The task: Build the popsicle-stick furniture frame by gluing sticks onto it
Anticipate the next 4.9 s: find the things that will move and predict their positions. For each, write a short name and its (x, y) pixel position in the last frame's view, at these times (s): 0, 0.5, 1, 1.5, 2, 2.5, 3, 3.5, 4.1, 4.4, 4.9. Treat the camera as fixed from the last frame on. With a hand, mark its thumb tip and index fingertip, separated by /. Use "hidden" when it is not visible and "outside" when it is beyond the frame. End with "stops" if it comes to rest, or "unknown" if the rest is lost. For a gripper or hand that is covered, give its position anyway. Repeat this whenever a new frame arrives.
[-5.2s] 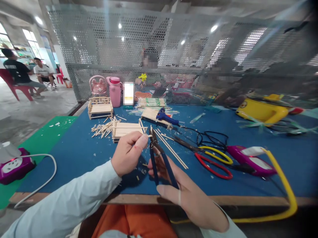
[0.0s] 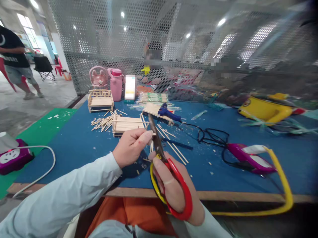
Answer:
red and yellow handled scissors: (163, 163) (178, 138) (199, 149) (204, 142) stops
short wooden stick piece: (154, 134) (155, 141) (159, 154) (147, 132) (146, 127) (146, 126) stops
left hand: (152, 131)/(146, 146) (138, 123)/(150, 146) (160, 153)/(158, 156) (142, 131)/(136, 143) (138, 131)/(134, 138) (136, 131)/(137, 127) (133, 132)/(136, 126) (140, 132)/(141, 133) (141, 129)/(141, 132) stops
right hand: (154, 156)/(152, 160) (159, 137)/(161, 127) (193, 151)/(197, 145) (156, 135)/(156, 135) (149, 128)/(151, 132) (145, 127)/(148, 131) (147, 126)/(148, 129) (149, 126)/(150, 130) (148, 126)/(150, 132) (150, 127)/(150, 132) (148, 128)/(146, 127)

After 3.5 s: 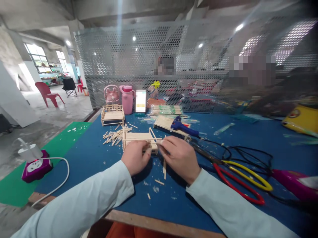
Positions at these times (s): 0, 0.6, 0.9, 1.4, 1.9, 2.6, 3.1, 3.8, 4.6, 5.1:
left hand: (149, 149)/(150, 150) (150, 145)/(151, 148) stops
right hand: (159, 144)/(160, 147) (158, 143)/(160, 149) (160, 144)/(160, 150) (158, 144)/(155, 144) (157, 143)/(156, 144) (158, 142)/(156, 145) (169, 141)/(168, 139) (171, 164)/(185, 171) (164, 150)/(156, 142) (156, 146)/(154, 143)

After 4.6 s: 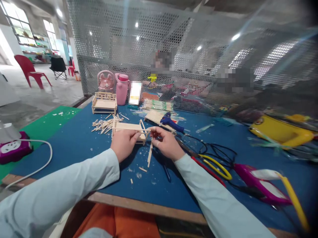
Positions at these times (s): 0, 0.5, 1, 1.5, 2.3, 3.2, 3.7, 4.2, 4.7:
short wooden stick piece: (146, 132) (144, 133) (145, 133) (144, 133) (145, 132) (147, 134) (143, 135) (142, 133) (139, 138)
left hand: (139, 133)/(139, 139) (139, 133)/(138, 142) (139, 133)/(136, 143) (138, 133)/(135, 142) (138, 133)/(137, 139) (138, 133)/(137, 139) (138, 132)/(138, 139) (138, 134)/(136, 138) (135, 137)/(133, 135)
right hand: (152, 140)/(146, 132) (146, 136)/(144, 134) (150, 140)/(147, 137) (146, 140)/(144, 136) (152, 143)/(144, 129) (150, 135)/(154, 129) (144, 137)/(143, 136) stops

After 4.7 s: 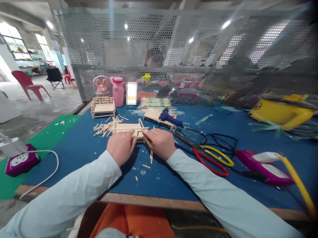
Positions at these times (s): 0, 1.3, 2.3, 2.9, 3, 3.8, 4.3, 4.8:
blue hot glue gun: (170, 118) (166, 118) (184, 116) (175, 122) (174, 123) (163, 130) (163, 131) (167, 128)
short wooden stick piece: (139, 137) (149, 161) hidden hidden hidden hidden hidden hidden
left hand: (135, 137)/(133, 135) (147, 157)/(141, 159) (113, 115)/(115, 119) (103, 109)/(108, 116) stops
right hand: (143, 134)/(144, 135) (166, 122)/(168, 116) (189, 113)/(176, 117) unknown

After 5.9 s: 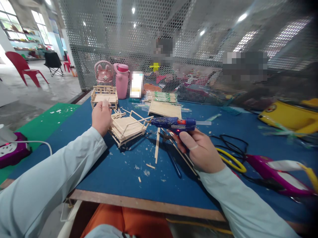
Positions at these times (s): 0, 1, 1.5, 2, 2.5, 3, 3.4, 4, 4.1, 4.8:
blue hot glue gun: (175, 124) (175, 129) (189, 110) (167, 108) (170, 110) stops
short wooden stick piece: hidden hidden hidden hidden (144, 134) (148, 135) (146, 134) (147, 131) (147, 128) (146, 127)
left hand: (105, 100)/(110, 107) (106, 99)/(110, 106) (115, 101)/(118, 107) (138, 128)/(138, 135) (140, 134)/(140, 133) (147, 137)/(143, 137) (146, 137)/(145, 137) (142, 136)/(140, 130) (139, 136)/(138, 128) (138, 135)/(139, 126)
right hand: (179, 132)/(176, 141) (176, 136)/(171, 129) (185, 116)/(187, 111) (172, 119)/(166, 114) (153, 134)/(152, 132) (149, 135)/(150, 133) (150, 137)/(149, 138) (151, 130)/(151, 134) (150, 128)/(154, 134) (149, 126)/(151, 131)

